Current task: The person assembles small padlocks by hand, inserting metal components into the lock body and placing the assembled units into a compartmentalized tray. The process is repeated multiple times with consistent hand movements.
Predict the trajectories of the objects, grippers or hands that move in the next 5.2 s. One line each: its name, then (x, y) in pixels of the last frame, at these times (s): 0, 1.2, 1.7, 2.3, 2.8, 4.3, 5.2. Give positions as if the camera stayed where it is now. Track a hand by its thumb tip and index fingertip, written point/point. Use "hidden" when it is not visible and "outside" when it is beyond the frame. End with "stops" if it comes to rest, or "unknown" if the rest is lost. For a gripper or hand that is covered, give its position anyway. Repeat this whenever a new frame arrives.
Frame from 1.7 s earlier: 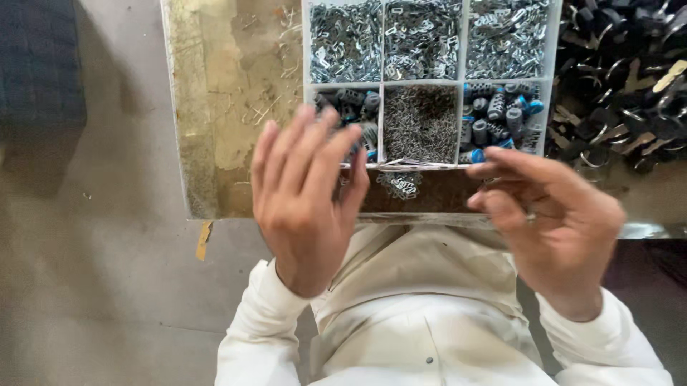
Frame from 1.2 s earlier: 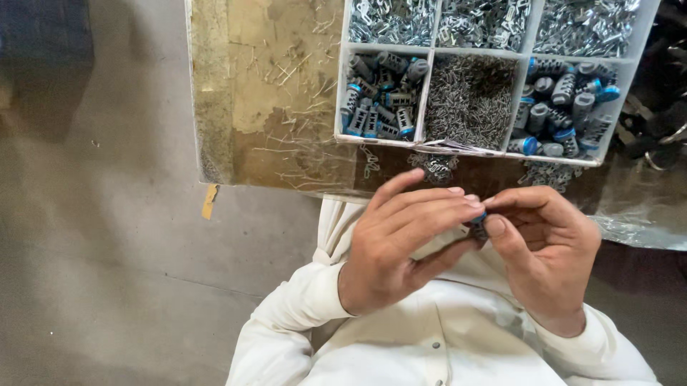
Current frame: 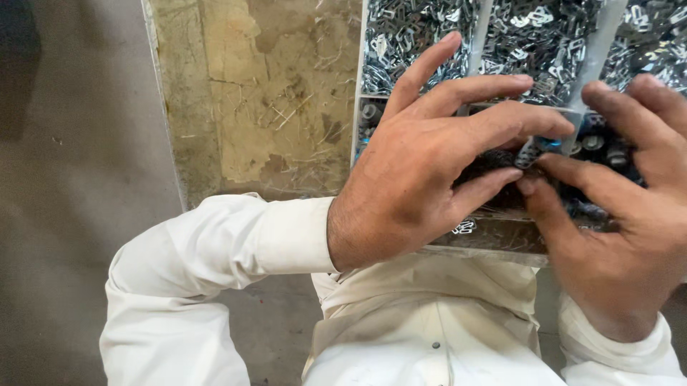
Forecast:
grey lock cylinder with blue cap: (534, 150) (536, 162) (539, 168) (535, 174) (543, 168) (540, 158) (541, 173)
left hand: (512, 180)/(558, 130) (514, 189)/(554, 133) (514, 195)/(558, 143) (515, 194)/(568, 150) (520, 199)/(566, 148) (520, 183)/(568, 134) (525, 210)/(561, 146)
right hand: (528, 184)/(545, 163) (532, 182)/(560, 170) (561, 182)/(577, 173) (547, 174)/(579, 171) (549, 179)/(570, 177) (523, 194)/(545, 171) (564, 166)/(580, 163)

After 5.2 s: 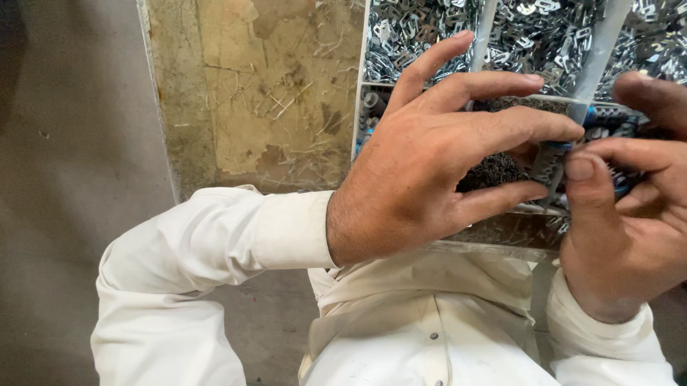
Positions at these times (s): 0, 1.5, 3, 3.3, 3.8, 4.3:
left hand: (532, 201)/(573, 134) (538, 197)/(578, 126) (528, 194)/(578, 125) (524, 193)/(577, 129) (526, 181)/(579, 121) (526, 184)/(573, 124)
right hand: (571, 157)/(586, 155) (574, 161)/(583, 159) (551, 170)/(573, 171) (560, 175)/(573, 173) (546, 169)/(567, 157) (551, 174)/(570, 169)

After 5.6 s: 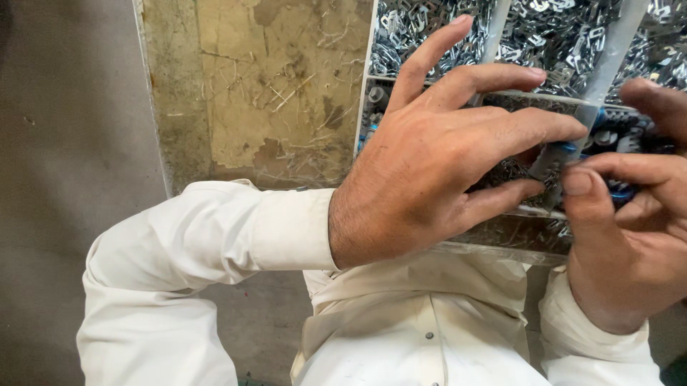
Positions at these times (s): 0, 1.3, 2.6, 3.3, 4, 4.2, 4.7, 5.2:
grey lock cylinder with blue cap: (552, 160) (551, 136) (483, 298) (458, 277) (431, 253) (443, 257) (473, 274) (476, 273)
black-headed keys on a ring: hidden hidden (644, 170) (619, 184) stops
small metal lock wafer: hidden hidden hidden hidden hidden (489, 252) (486, 272) hidden
left hand: (529, 187)/(580, 123) (526, 160)/(585, 97) (476, 322)/(489, 277) (458, 302)/(462, 255) (433, 279)/(430, 231) (445, 285)/(443, 236) (463, 295)/(475, 250) (466, 294)/(479, 254)
right hand: (564, 166)/(579, 171) (567, 165)/(575, 152) (631, 173)/(662, 173) (574, 249)/(585, 234) (483, 246)/(489, 234) (481, 258)/(490, 251) (490, 279)/(506, 272) (489, 274)/(500, 264)

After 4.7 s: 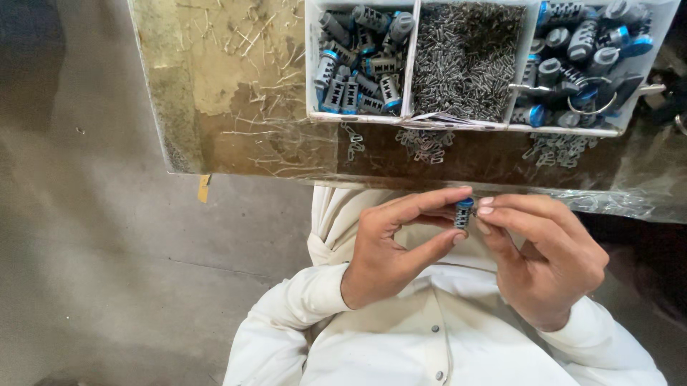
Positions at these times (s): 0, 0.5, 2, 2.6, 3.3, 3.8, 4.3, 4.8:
grey lock cylinder with blue cap: (463, 213) (466, 213) (465, 205) (434, 210) (369, 197) (374, 200) (416, 210) (418, 212)
small metal lock wafer: hidden hidden (490, 212) (448, 209) hidden hidden hidden hidden
left hand: (455, 237)/(462, 189) (459, 237)/(466, 193) (461, 230)/(465, 181) (429, 234)/(431, 186) (375, 221)/(365, 178) (381, 223)/(371, 179) (415, 233)/(412, 186) (416, 237)/(416, 188)
right hand: (481, 218)/(495, 208) (480, 215)/(488, 201) (490, 215)/(502, 205) (457, 208)/(453, 191) (399, 190)/(378, 169) (412, 196)/(409, 184) (437, 214)/(443, 203) (430, 216)/(436, 205)

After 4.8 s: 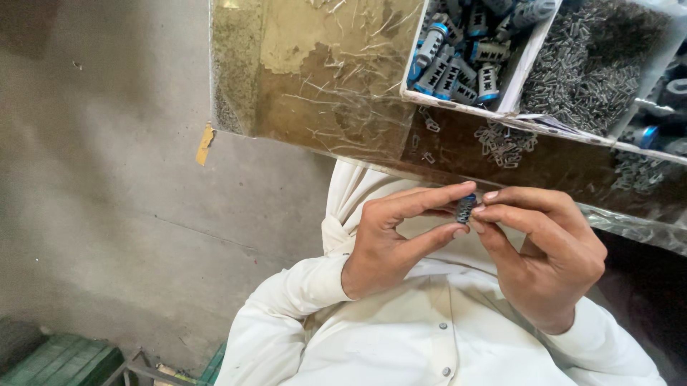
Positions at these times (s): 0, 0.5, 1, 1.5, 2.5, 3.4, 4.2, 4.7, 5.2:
grey lock cylinder with blue cap: (466, 209) (459, 210) (411, 186) (458, 204) (465, 200) (490, 212) (500, 217) stops
small metal lock wafer: (428, 158) (428, 158) (451, 184) (473, 210) hidden hidden hidden hidden hidden
left hand: (458, 234)/(468, 183) (451, 235)/(459, 186) (416, 210)/(408, 166) (455, 232)/(457, 183) (462, 227)/(464, 179) (481, 238)/(494, 189) (493, 243)/(502, 197) (498, 243)/(508, 195) (492, 244)/(508, 193)
right hand: (475, 215)/(487, 204) (468, 218)/(475, 205) (443, 182)/(444, 162) (480, 213)/(494, 199) (510, 197)/(519, 180) (502, 224)/(511, 213) (571, 207)/(599, 192) (525, 231)/(540, 220) (519, 225)/(530, 210)

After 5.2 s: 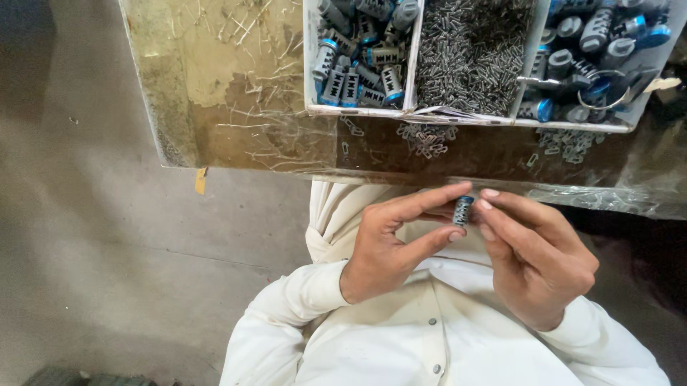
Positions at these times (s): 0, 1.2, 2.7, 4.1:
grey lock cylinder with blue cap: (462, 210) (446, 214) hidden hidden
black-headed keys on a ring: (599, 89) (518, 209) hidden hidden
grey lock cylinder with blue cap: hidden hidden (467, 189) (493, 60)
left hand: (456, 238)/(463, 187) (438, 232)/(440, 206) (461, 216)/(465, 174) (482, 86)/(524, 23)
right hand: (480, 216)/(487, 201) (515, 200)/(509, 178) (482, 204)/(496, 177) (521, 96)/(536, 83)

